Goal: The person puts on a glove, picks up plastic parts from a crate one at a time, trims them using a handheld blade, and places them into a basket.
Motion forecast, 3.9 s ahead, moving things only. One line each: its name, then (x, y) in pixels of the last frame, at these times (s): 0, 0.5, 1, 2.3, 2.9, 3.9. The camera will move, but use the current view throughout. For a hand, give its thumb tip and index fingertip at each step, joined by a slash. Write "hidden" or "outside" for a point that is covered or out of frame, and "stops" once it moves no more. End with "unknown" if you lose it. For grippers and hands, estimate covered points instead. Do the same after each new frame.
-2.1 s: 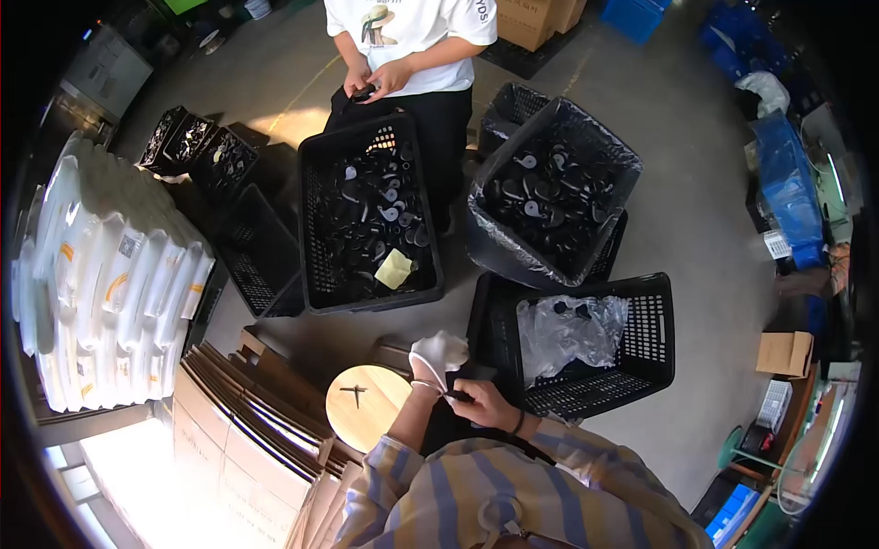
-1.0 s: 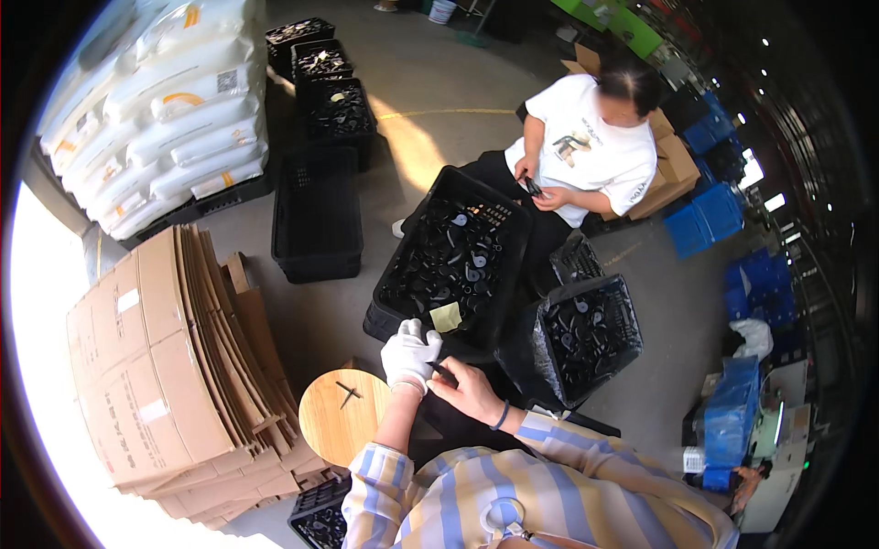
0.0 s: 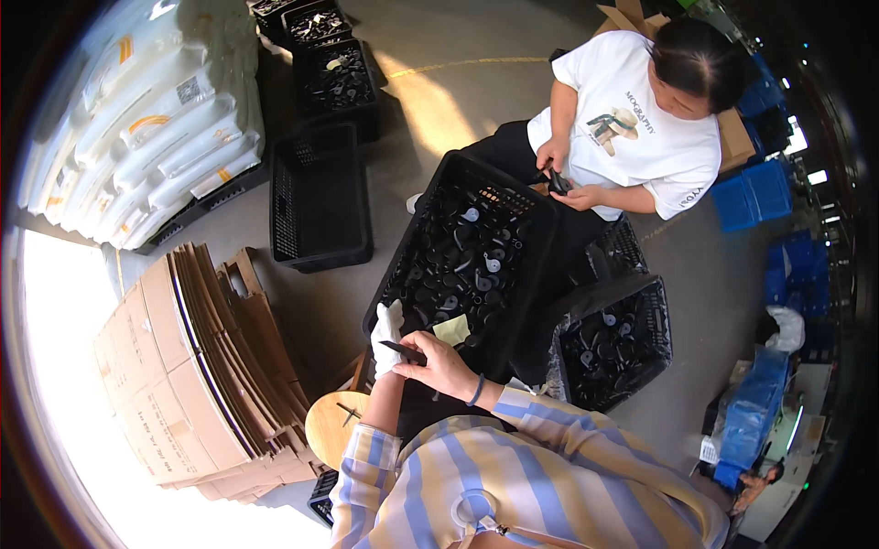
black-handled trimming knife: (404, 351) (364, 276) (386, 290) (450, 404) (440, 328) (427, 374)
black rounded plastic part: hidden hidden hidden hidden (432, 301) (444, 349)
left hand: (380, 304)/(397, 303) (359, 243)/(373, 253) (327, 203)/(373, 195) (455, 268)/(467, 247) (438, 300)/(440, 292) (455, 323)/(452, 322)
right hand: (396, 364)/(403, 348) (357, 276)/(365, 275) (361, 287)/(367, 286) (443, 397)/(434, 397) (427, 321)/(432, 313) (455, 345)/(442, 353)

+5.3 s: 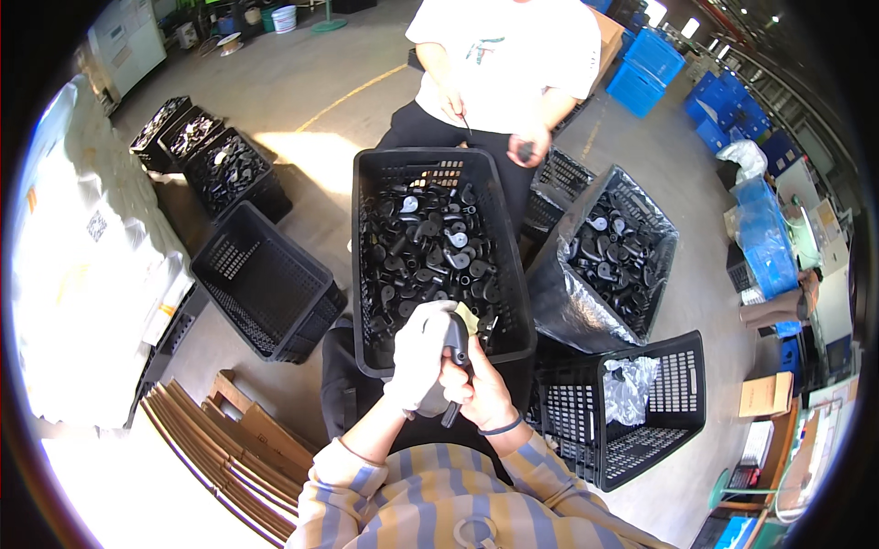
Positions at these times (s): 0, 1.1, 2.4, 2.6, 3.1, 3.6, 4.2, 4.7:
black-handled trimming knife: (455, 401) (468, 357) (477, 343) (490, 345) (488, 342) (469, 350) (442, 363) (446, 362)
black rounded plastic part: (456, 338) (445, 356) (442, 343) (447, 344) (446, 341) (428, 351) (414, 347) (423, 344)
left hand: (439, 317)/(448, 309) (433, 334)/(431, 344) (425, 363)/(443, 350) (436, 367)/(447, 352) (434, 366)/(437, 357) (397, 327)/(443, 340) (392, 335)/(423, 340) (431, 356)/(427, 345)
right hand: (476, 336)/(448, 355) (440, 374)/(436, 345) (465, 348)/(461, 337) (467, 345)/(466, 339) (467, 345)/(466, 338) (461, 359)/(452, 342) (460, 370)/(451, 354) (456, 370)/(453, 361)

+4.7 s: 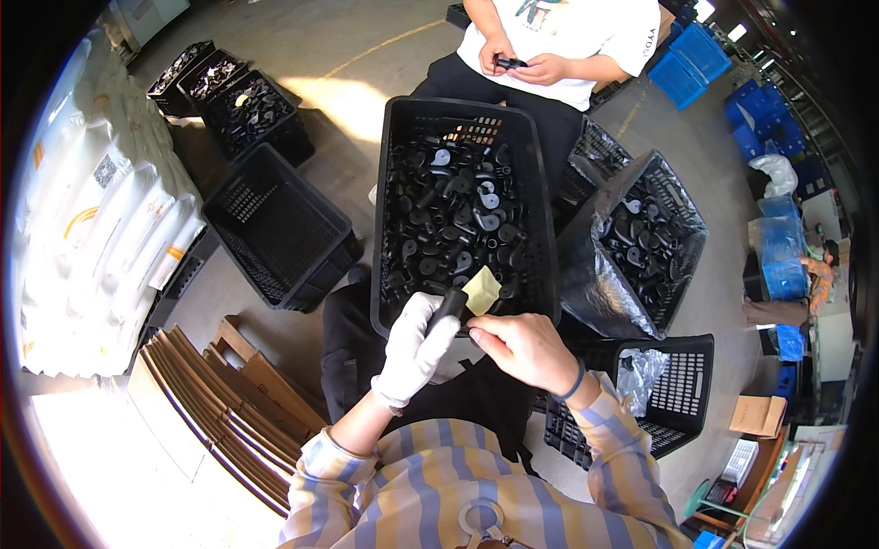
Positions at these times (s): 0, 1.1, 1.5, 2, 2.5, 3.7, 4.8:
black-handled trimming knife: (468, 331) (515, 291) (518, 298) (473, 329) (469, 332) (498, 310) (510, 302)
black rounded plastic part: (448, 309) (470, 308) (479, 322) (439, 316) (442, 313) (432, 324) (468, 325)
left hand: (455, 323)/(451, 310) (447, 336)/(451, 314) (431, 310)/(451, 314) (419, 289)/(448, 307) (440, 303)/(444, 316) (426, 303)/(450, 318) (442, 344)/(453, 333)
right hand: (478, 340)/(475, 330) (489, 301)/(494, 291) (495, 314)/(494, 294) (484, 339)/(487, 323) (473, 344)/(478, 326) (485, 325)/(478, 323) (486, 321)/(485, 300)

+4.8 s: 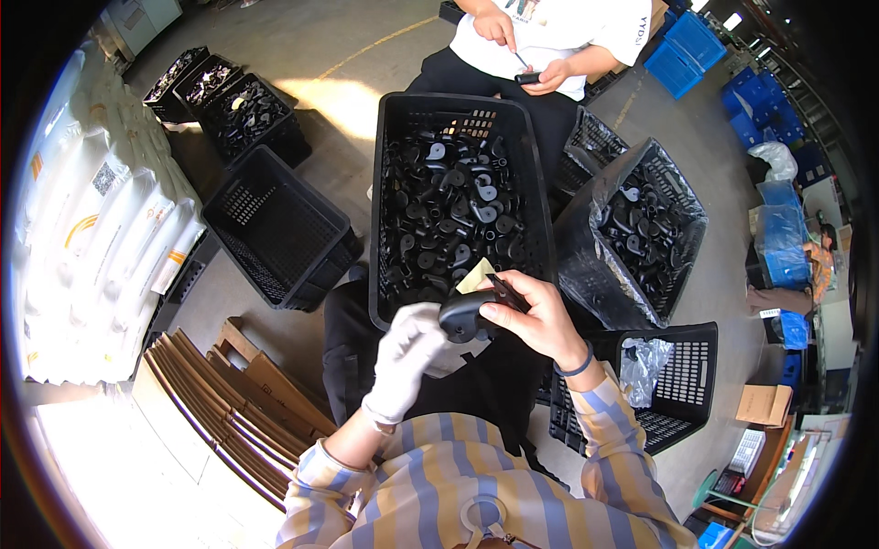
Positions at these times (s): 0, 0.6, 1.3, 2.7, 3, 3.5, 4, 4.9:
black-handled trimming knife: (507, 291) (466, 326) (459, 328) (471, 298) (507, 278) (509, 282) (515, 280) (489, 354)
black rounded plastic part: (466, 316) (432, 316) (440, 304) (446, 337) (468, 303) (469, 312) (476, 316) (453, 322)
left hand: (439, 335)/(451, 324) (415, 296)/(441, 304) (447, 314)/(444, 312) (422, 304)/(457, 313) (433, 331)/(448, 313) (455, 342)/(467, 321) (441, 328)/(455, 324) (467, 341)/(464, 309)
right hand: (483, 311)/(482, 290) (478, 334)/(479, 321) (470, 341)/(476, 331) (458, 318)/(453, 297) (486, 288)/(490, 276) (487, 292)/(489, 284) (491, 289)/(496, 293) (473, 303)/(464, 333)

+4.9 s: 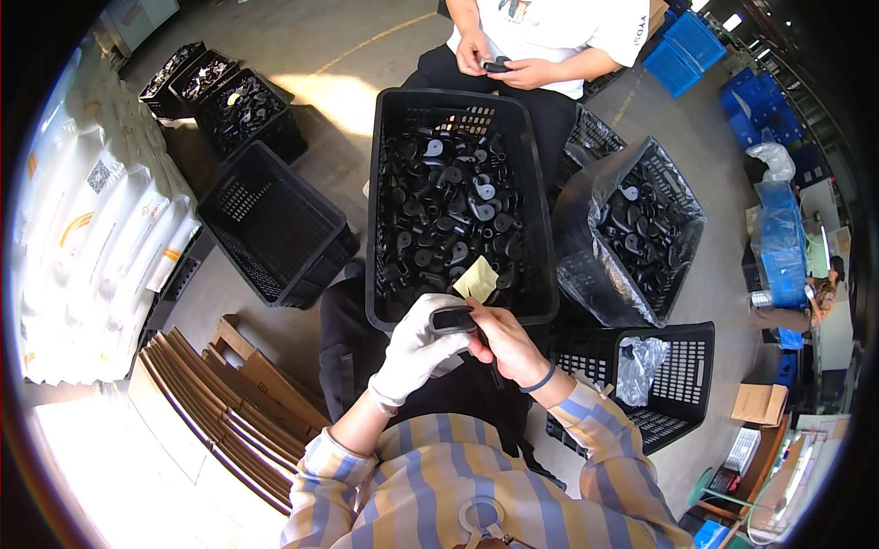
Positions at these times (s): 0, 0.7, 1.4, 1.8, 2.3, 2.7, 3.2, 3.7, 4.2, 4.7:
black-handled trimming knife: (488, 354) hidden hidden (500, 293) (509, 281) (547, 272) (541, 298) (546, 246) (547, 186) (493, 211)
black rounded plastic part: (452, 321) (447, 332) (470, 362) (450, 336) (486, 323) (524, 276) (521, 299) (480, 258) (520, 215) (481, 283)
thin dark metal blade: hidden hidden hidden hidden hidden (347, 430) (340, 419) (369, 400) (419, 367) (500, 307)
left hand: (466, 341)/(463, 309) (448, 341)/(458, 308) (450, 375)/(490, 359) (446, 323)/(468, 321) (487, 297)/(488, 312) (542, 255)/(527, 268) (539, 280)/(526, 291) (487, 223)/(489, 244) (518, 171)/(515, 212) (471, 233)/(472, 266)
right hand: (472, 303)/(463, 333) (473, 307)/(476, 330) (464, 347)/(457, 321) (501, 265)/(485, 276) (545, 365)/(531, 368) (316, 459)/(301, 464) (370, 415)/(350, 422) (376, 427)/(381, 440) (520, 449)/(514, 449) (525, 302)/(534, 287)

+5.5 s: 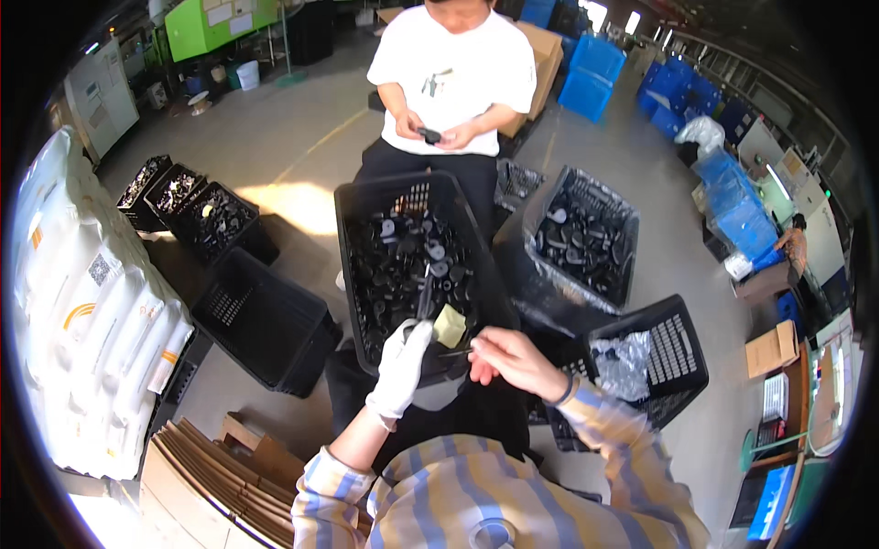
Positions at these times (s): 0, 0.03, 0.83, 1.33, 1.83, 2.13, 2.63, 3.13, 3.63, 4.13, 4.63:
black-handled trimming knife: (426, 298) (431, 298) (443, 322) (440, 307) (430, 288) (464, 294) (474, 313) (470, 342) (452, 322) hidden hidden
black rounded plastic part: (431, 355) (433, 357) (445, 364) (440, 345) (440, 333) (458, 349) (463, 365) (459, 392) (404, 361) (430, 370) (354, 365)
thin dark metal blade: (460, 351) (461, 351) (467, 379) (474, 352) (490, 346) (506, 345) (503, 357) (486, 380) (485, 374) (425, 356) (470, 345)
left hand: (428, 325)/(435, 340) (427, 323)/(439, 340) (441, 339)/(446, 347) (453, 340)/(445, 337) (466, 344)/(446, 322) (482, 367)/(468, 334) (485, 386)/(474, 362) (475, 413)/(465, 378) (378, 336)/(426, 343) (401, 333)/(438, 346) (327, 333)/(366, 342)
right hand: (476, 346)/(472, 362) (476, 344)/(473, 353) (470, 362)/(463, 349) (464, 352)/(464, 371) (468, 337)/(472, 335) (483, 350)/(483, 354) (485, 365)/(490, 379) (477, 383)/(486, 407) (479, 368)/(484, 354) (441, 352)/(448, 336) (484, 344)/(484, 341)

